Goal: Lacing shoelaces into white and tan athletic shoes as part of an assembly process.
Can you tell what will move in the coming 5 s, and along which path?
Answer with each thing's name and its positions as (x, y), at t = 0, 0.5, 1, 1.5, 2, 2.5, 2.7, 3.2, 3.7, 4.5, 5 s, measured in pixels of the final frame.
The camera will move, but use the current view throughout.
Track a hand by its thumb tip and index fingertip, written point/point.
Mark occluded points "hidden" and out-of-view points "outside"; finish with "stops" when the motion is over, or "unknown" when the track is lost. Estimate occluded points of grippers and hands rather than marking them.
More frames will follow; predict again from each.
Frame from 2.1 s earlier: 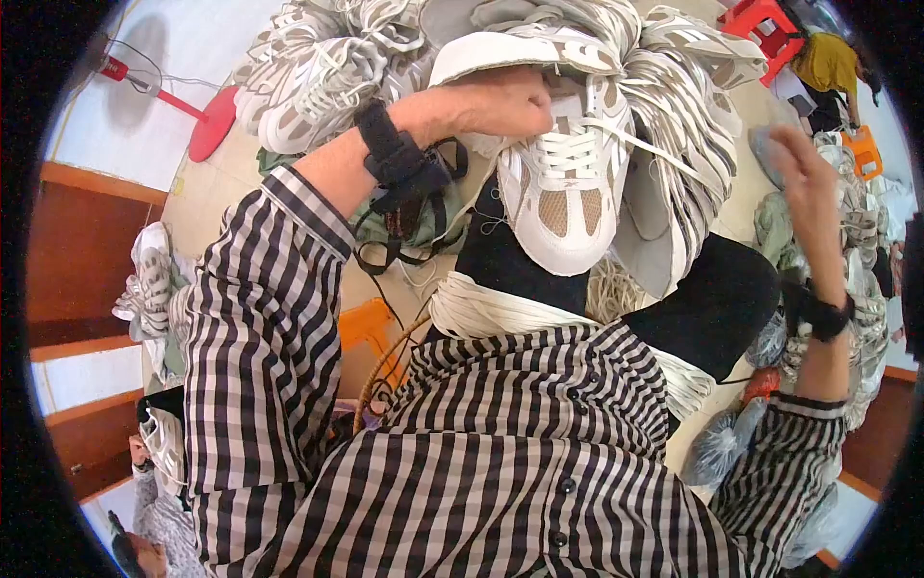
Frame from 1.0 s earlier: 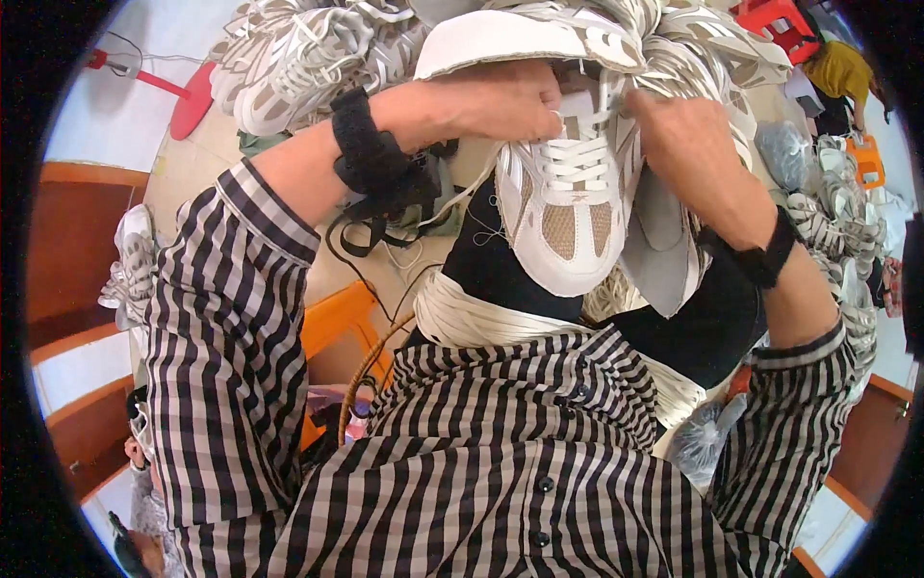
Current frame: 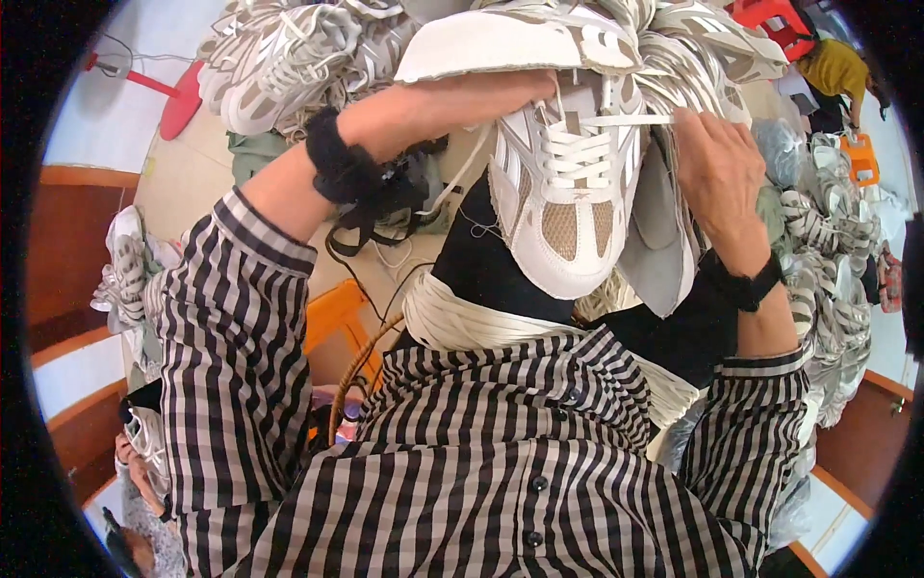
white and tan shoe upper: (572, 195) (559, 196) (563, 198) (562, 180) (564, 167) (561, 171) (561, 175) stops
white flat shoelace: (580, 146) (565, 142) (570, 142) (569, 132) (572, 125) (569, 125) (566, 123) (574, 132) (575, 143) stops
left hand: (556, 89)/(556, 77) (408, 141)/(435, 116) (378, 170)/(392, 158) (317, 183)/(331, 159) (231, 168)/(230, 168) (186, 191)/(184, 197) (185, 216)/(183, 221) (225, 203)/(226, 198) (515, 154)/(545, 140) (505, 113)/(521, 99) (519, 105)/(537, 90)
right hand: (688, 129)/(686, 122) (708, 160)/(706, 156) (768, 193)/(767, 185) (829, 286)/(826, 283) (833, 368)/(836, 359) (792, 234)/(781, 203) (672, 141)/(646, 119) (634, 104)/(639, 114) (635, 124)/(634, 122) (623, 111)/(631, 120) (621, 119)/(626, 112)

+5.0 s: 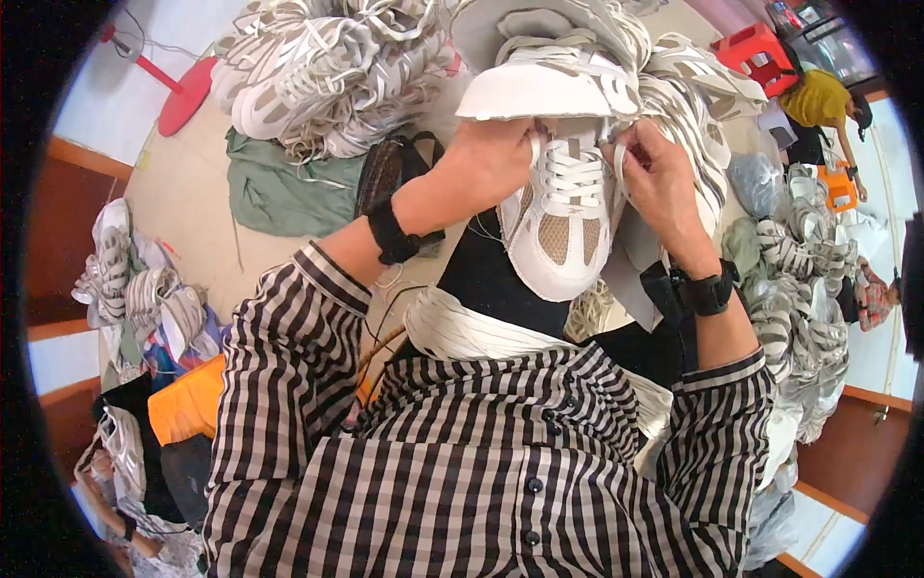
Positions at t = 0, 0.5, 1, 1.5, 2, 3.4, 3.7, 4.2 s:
white and tan shoe upper: (566, 205) (551, 215) (540, 210) (540, 214) (533, 210) (570, 216) (563, 204) (568, 207)
white flat shoelace: (575, 173) (574, 188) (564, 183) (561, 187) (551, 189) (602, 204) (608, 201) (591, 177)
left hand: (532, 136)/(548, 124) (523, 161)/(549, 141) (513, 146)/(530, 145) (513, 149)/(533, 148) (553, 142)/(540, 128) outside/(677, 573) (790, 442)/(829, 406) (563, 149)/(565, 134)
right hand: (617, 154)/(622, 148) (623, 169)/(614, 145) (610, 154)/(603, 147) (609, 167)/(611, 159) (581, 149)/(581, 145) (605, 200)/(594, 172) (638, 203)/(637, 189) (681, 157)/(682, 162)

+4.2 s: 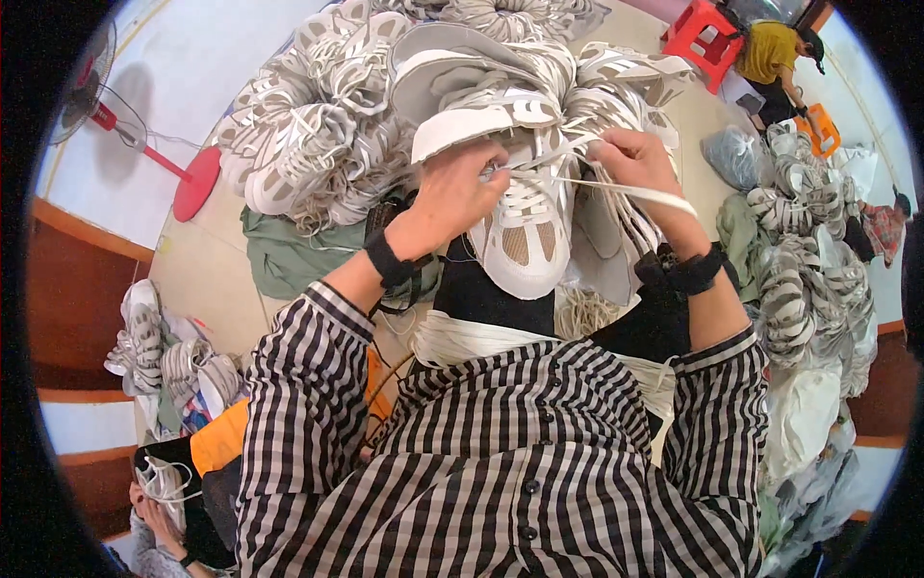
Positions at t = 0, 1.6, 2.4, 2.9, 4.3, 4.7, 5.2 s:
white flat shoelace: (528, 188) (509, 188) (518, 183) stops
left hand: (499, 172)/(500, 159) (278, 198)/(280, 192) (482, 184)/(472, 180) (487, 174)/(500, 163) (256, 239)/(260, 242) (477, 206)/(477, 178) (507, 159)/(498, 162)
right hand: (599, 146)/(605, 150) (543, 166)/(549, 170) (562, 153)/(554, 149) (686, 144)/(669, 127) (753, 229)/(752, 228) (575, 191)/(570, 169) (594, 159)/(596, 154)

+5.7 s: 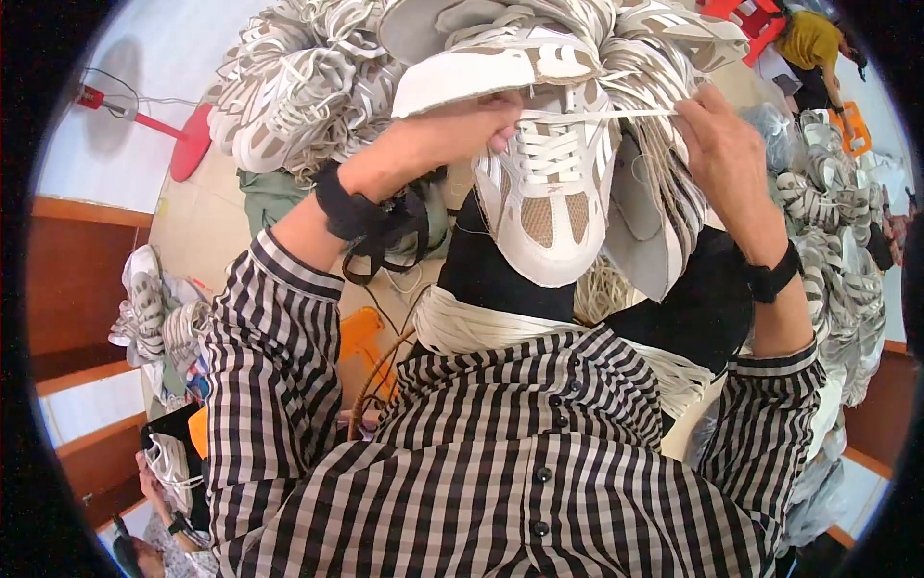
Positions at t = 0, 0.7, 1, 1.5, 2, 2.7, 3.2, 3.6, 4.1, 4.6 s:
left hand: (525, 117)/(518, 126) (370, 147)/(379, 148) (339, 173)/(330, 153) (260, 209)/(256, 209) (242, 235)/(244, 234) (365, 213)/(383, 199) (473, 109)/(488, 94) (486, 114)/(499, 103) (500, 115)/(516, 97) (484, 117)/(494, 108)
right hand: (688, 120)/(684, 111) (817, 188)/(815, 175) (832, 222)/(833, 211) (826, 196)/(821, 183) (603, 100)/(594, 102) (610, 112)/(595, 100) (600, 103)/(582, 95) (599, 111)/(588, 107) (601, 110)/(590, 98) (598, 123)/(560, 90)

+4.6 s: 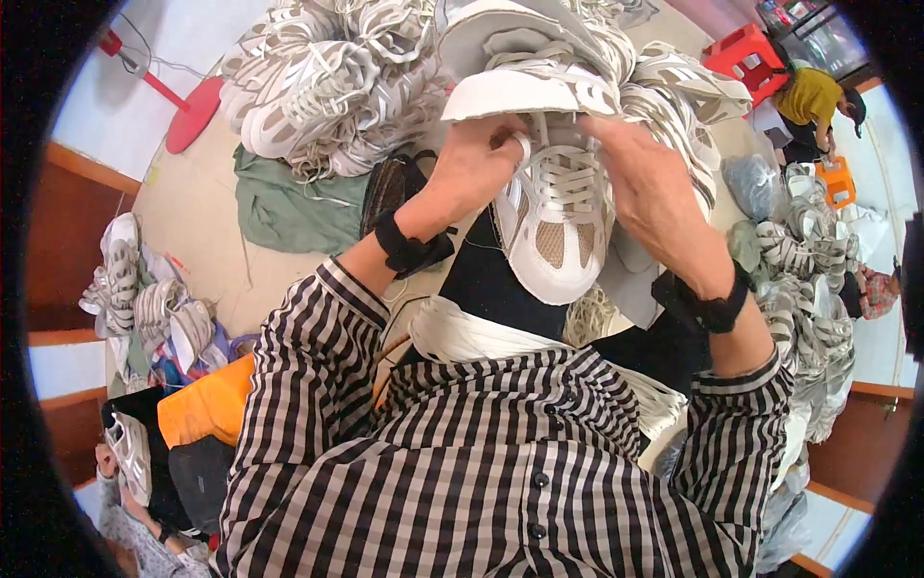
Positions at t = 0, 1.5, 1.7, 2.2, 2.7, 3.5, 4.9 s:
left hand: (512, 140)/(521, 133) (499, 129)/(503, 110) (506, 128)/(511, 110) (522, 129)/(531, 107) (524, 143)/(532, 121) (490, 148)/(515, 118) (580, 146)/(572, 143)
right hand: (619, 163)/(592, 128) (775, 186)/(775, 168) (773, 203)/(773, 191) (621, 167)/(622, 155) (649, 167)/(655, 164) (648, 202)/(648, 206) (602, 148)/(601, 152)

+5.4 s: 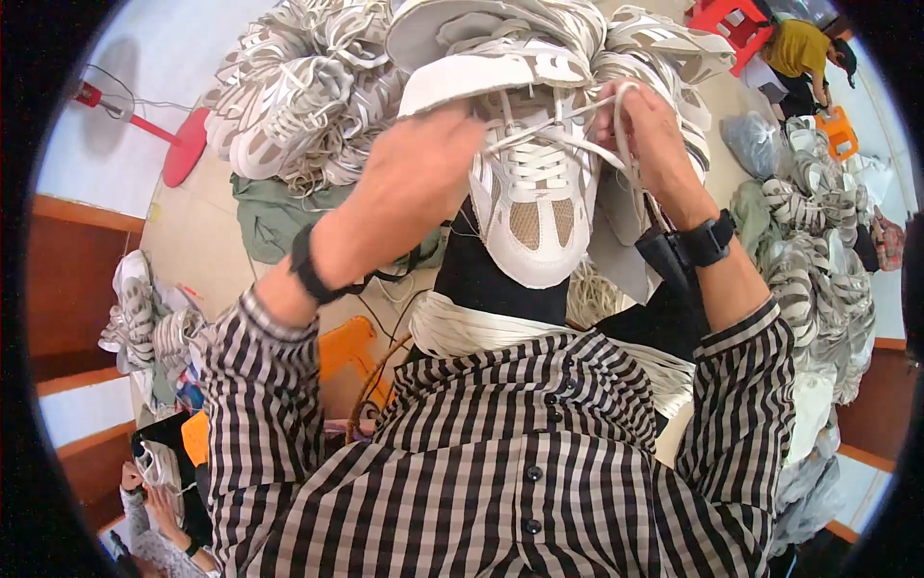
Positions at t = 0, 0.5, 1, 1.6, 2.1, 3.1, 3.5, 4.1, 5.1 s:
left hand: (449, 154)/(468, 143) (212, 181)/(208, 181) (299, 208)/(307, 186) (483, 136)/(487, 116) (492, 124)/(491, 116) (485, 132)/(482, 112) (476, 128)/(478, 113) (476, 126)/(475, 117) (336, 171)/(339, 159)
right hand: (623, 86)/(599, 100) (616, 101)/(600, 111) (598, 113)/(585, 112) (588, 123)/(580, 128) (588, 159)/(592, 162) (641, 113)/(637, 121) (630, 120)/(634, 118) (648, 117)/(648, 111) (770, 149)/(767, 146)

